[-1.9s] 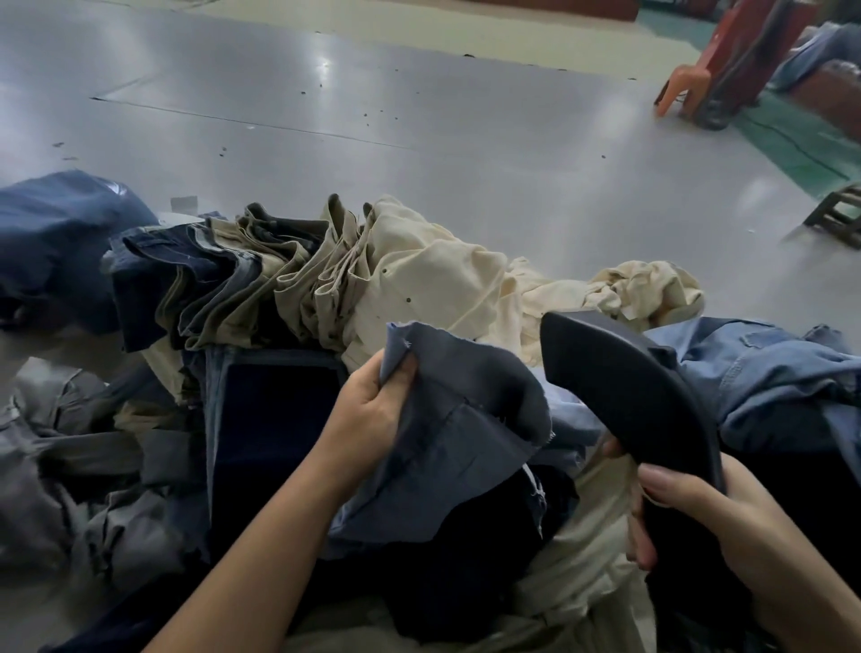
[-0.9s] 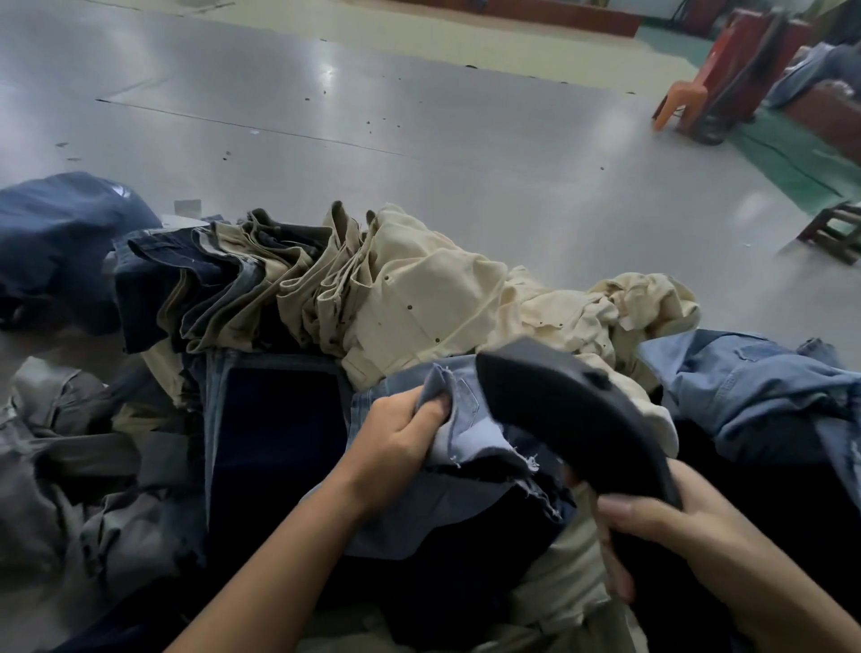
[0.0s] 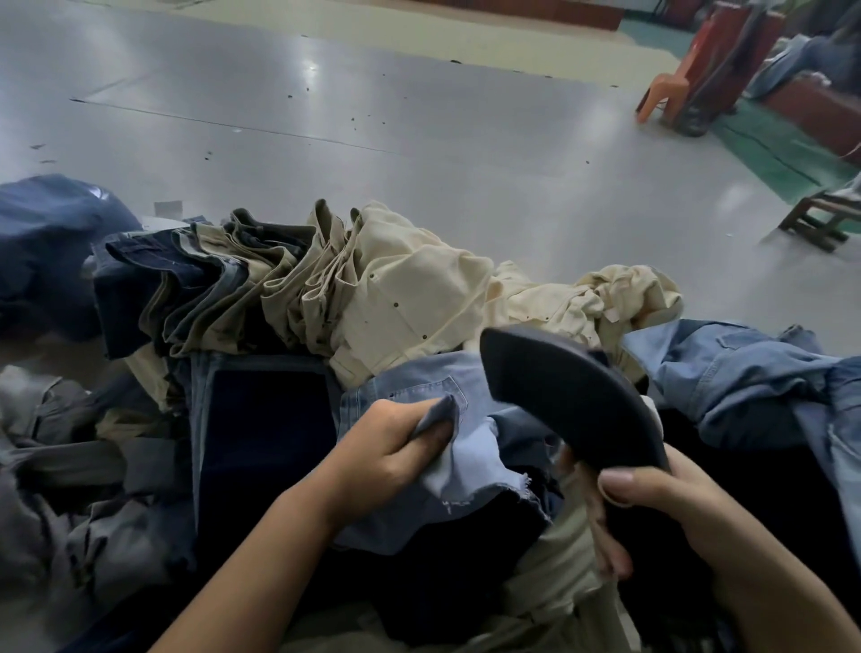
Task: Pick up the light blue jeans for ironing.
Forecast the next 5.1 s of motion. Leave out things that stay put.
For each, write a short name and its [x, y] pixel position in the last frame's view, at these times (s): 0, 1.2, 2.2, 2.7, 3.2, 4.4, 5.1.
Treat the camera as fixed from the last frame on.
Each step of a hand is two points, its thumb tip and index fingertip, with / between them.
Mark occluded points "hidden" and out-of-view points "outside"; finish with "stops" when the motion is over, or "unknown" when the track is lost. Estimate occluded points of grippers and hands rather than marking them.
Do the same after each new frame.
light blue jeans: [437, 471] [392, 485] [408, 483] [412, 521] [415, 528] [424, 537] [412, 498]
black handheld nozzle with hose: [603, 420] [576, 441] [560, 439] [511, 487] [513, 474] [520, 444] [592, 398]
left hand: [455, 417]/[421, 446] [398, 418]/[375, 444] [390, 386]/[459, 394] [409, 378]/[474, 394] [416, 377]/[478, 387] [429, 388]/[484, 391] [375, 358]/[431, 358]
right hand: [607, 499]/[558, 491] [547, 480]/[556, 504] [537, 519]/[522, 513] [496, 552]/[489, 530] [500, 529]/[497, 521] [492, 480]/[510, 501] [543, 426]/[558, 460]

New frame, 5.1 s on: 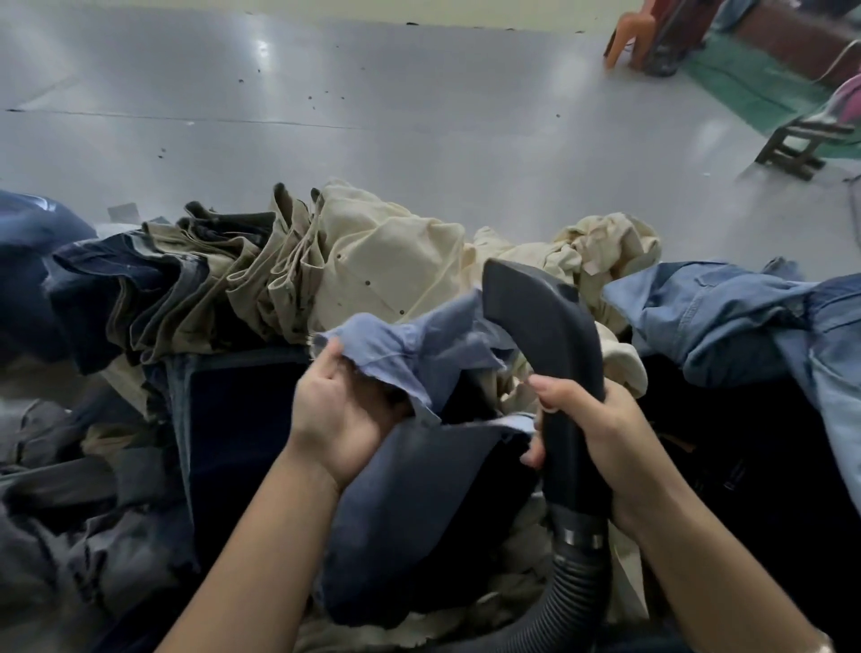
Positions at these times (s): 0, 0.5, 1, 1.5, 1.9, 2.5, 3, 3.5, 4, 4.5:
light blue jeans: [397, 471] [395, 478] [404, 496] [363, 490] [359, 493] [359, 501] [368, 503] [371, 506] [373, 514] [371, 515]
black handheld nozzle with hose: [562, 346] [545, 401] [544, 397] [596, 384] [557, 421] [525, 441] [522, 429] [522, 423] [530, 411] [532, 417]
left hand: [342, 336]/[401, 329] [360, 413]/[383, 379] [420, 439]/[425, 438] [433, 376]/[427, 394] [403, 342]/[392, 363] [422, 367]/[426, 371] [431, 374]/[438, 378] [438, 374]/[442, 373] [435, 369]/[438, 376] [427, 358]/[425, 369]
right hand: [515, 381]/[534, 414] [516, 436]/[531, 461] [522, 446]/[528, 463] [602, 466]/[567, 467] [564, 516]/[532, 495] [531, 540]/[509, 525] [525, 532]/[501, 513] [518, 509]/[501, 508] [523, 500]/[509, 505] [532, 510]/[510, 503]

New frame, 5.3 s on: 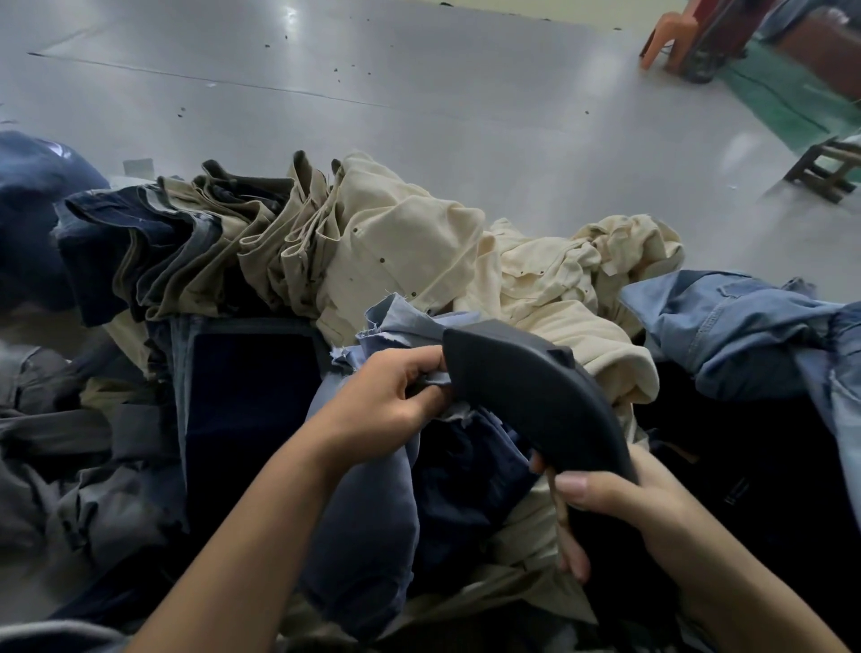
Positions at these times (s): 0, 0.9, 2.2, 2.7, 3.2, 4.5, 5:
light blue jeans: [370, 485] [352, 446] [364, 448] [362, 463] [357, 469] [348, 490] [349, 492]
black handheld nozzle with hose: [562, 411] [596, 376] [568, 395] [553, 366] [517, 403] stops
left hand: [456, 384]/[483, 378] [314, 346]/[315, 349] [387, 371]/[394, 359] [414, 381]/[426, 370] [411, 376]/[403, 370] [425, 393]/[443, 376] [433, 409]/[445, 394]
right hand: [560, 499]/[529, 487] [562, 435]/[566, 459] [553, 456]/[549, 482] [538, 434]/[532, 461] [507, 453]/[503, 477] [513, 458]/[500, 467] [509, 457]/[496, 465]

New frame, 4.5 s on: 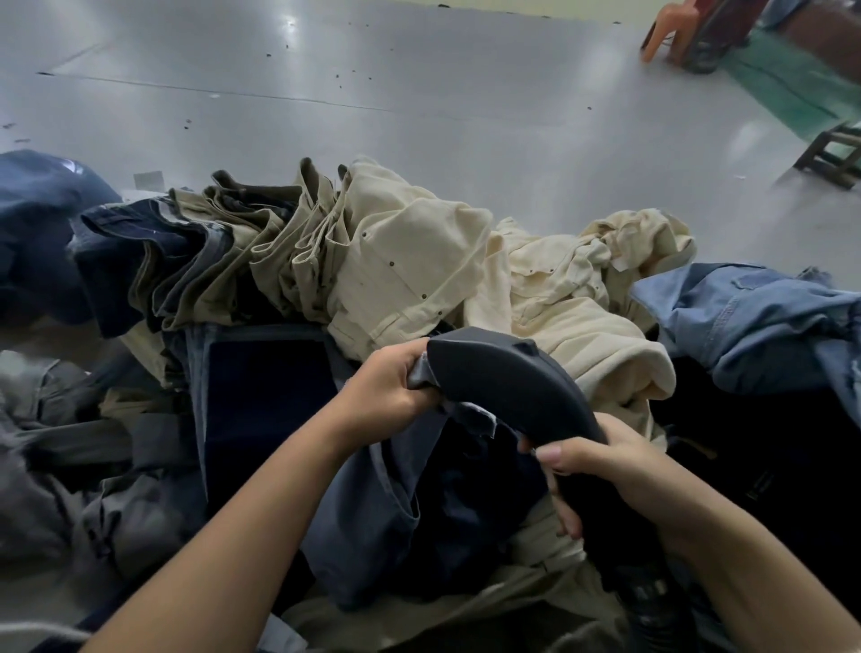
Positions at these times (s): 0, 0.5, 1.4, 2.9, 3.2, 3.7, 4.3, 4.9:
light blue jeans: [370, 491] [370, 494] [369, 498] [379, 482] [382, 493] [373, 451] [382, 467] [386, 467]
black handheld nozzle with hose: [535, 401] [535, 395] [524, 399] [541, 381] [521, 396] [552, 391] [551, 398] [560, 400]
left hand: [442, 394]/[460, 376] [450, 409]/[462, 394] [456, 414]/[462, 404] [440, 357]/[435, 382] [453, 369]/[443, 389] [361, 356]/[329, 347] [398, 386]/[390, 386] [407, 388]/[410, 384]
right hand: [535, 456]/[521, 466] [532, 455]/[518, 463] [522, 457]/[512, 468] [516, 440]/[514, 437] [499, 452]/[502, 449] [527, 436]/[535, 455] [528, 451]/[525, 448] [535, 456]/[543, 467]

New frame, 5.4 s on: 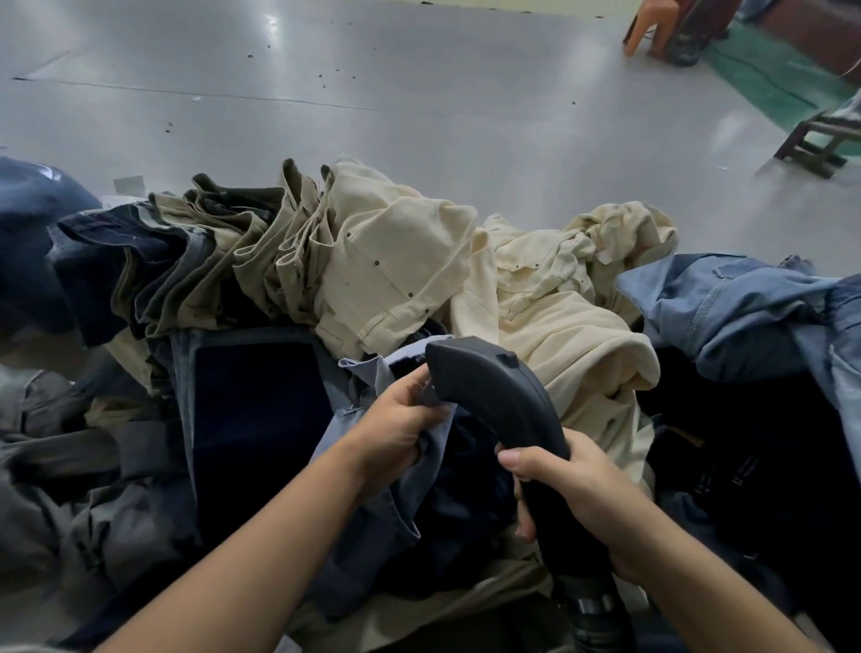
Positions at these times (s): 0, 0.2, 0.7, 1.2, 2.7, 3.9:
light blue jeans: [383, 498] [386, 506] [391, 505] [400, 506] [365, 457] [354, 463]
black handheld nozzle with hose: [518, 407] [527, 382] [512, 409] [511, 412] [537, 385] [542, 381]
left hand: [453, 414]/[480, 363] [459, 427]/[481, 369] [462, 422]/[482, 380] [467, 417]/[486, 370] [489, 397]/[503, 361] [294, 382]/[268, 377]
right hand: [497, 461]/[508, 478] [495, 421]/[517, 445] [482, 457]/[503, 479] [477, 457]/[504, 478] [511, 424]/[528, 456] [514, 417]/[523, 431]

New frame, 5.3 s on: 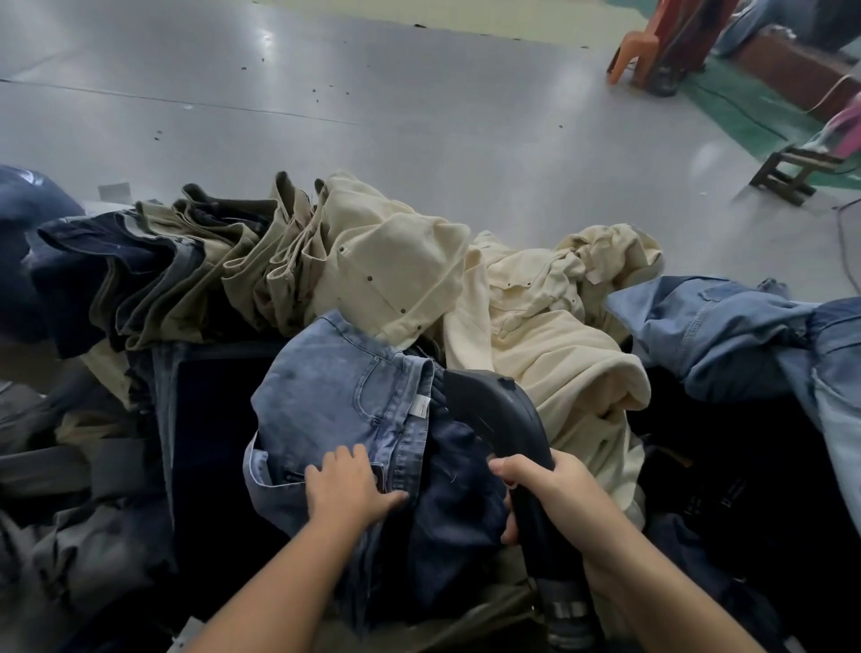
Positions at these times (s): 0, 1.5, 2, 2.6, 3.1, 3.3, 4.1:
light blue jeans: [343, 431] [439, 475] [443, 483] [447, 476] [447, 471] [446, 479] [430, 475]
black handheld nozzle with hose: [509, 424] [539, 424] [574, 382] [616, 376] [612, 388] [583, 390] [534, 413]
left hand: [404, 489]/[358, 462] [375, 288]/[419, 305] [436, 314]/[434, 341] [451, 339]/[451, 331] [461, 347]/[457, 333] [456, 368]/[470, 347] [398, 334]/[439, 338]
right hand: [488, 468]/[503, 485] [534, 531]/[507, 488] [555, 470]/[528, 457] [596, 462]/[578, 465] [593, 469]/[590, 493] [560, 464]/[551, 475] [526, 491]/[514, 480]

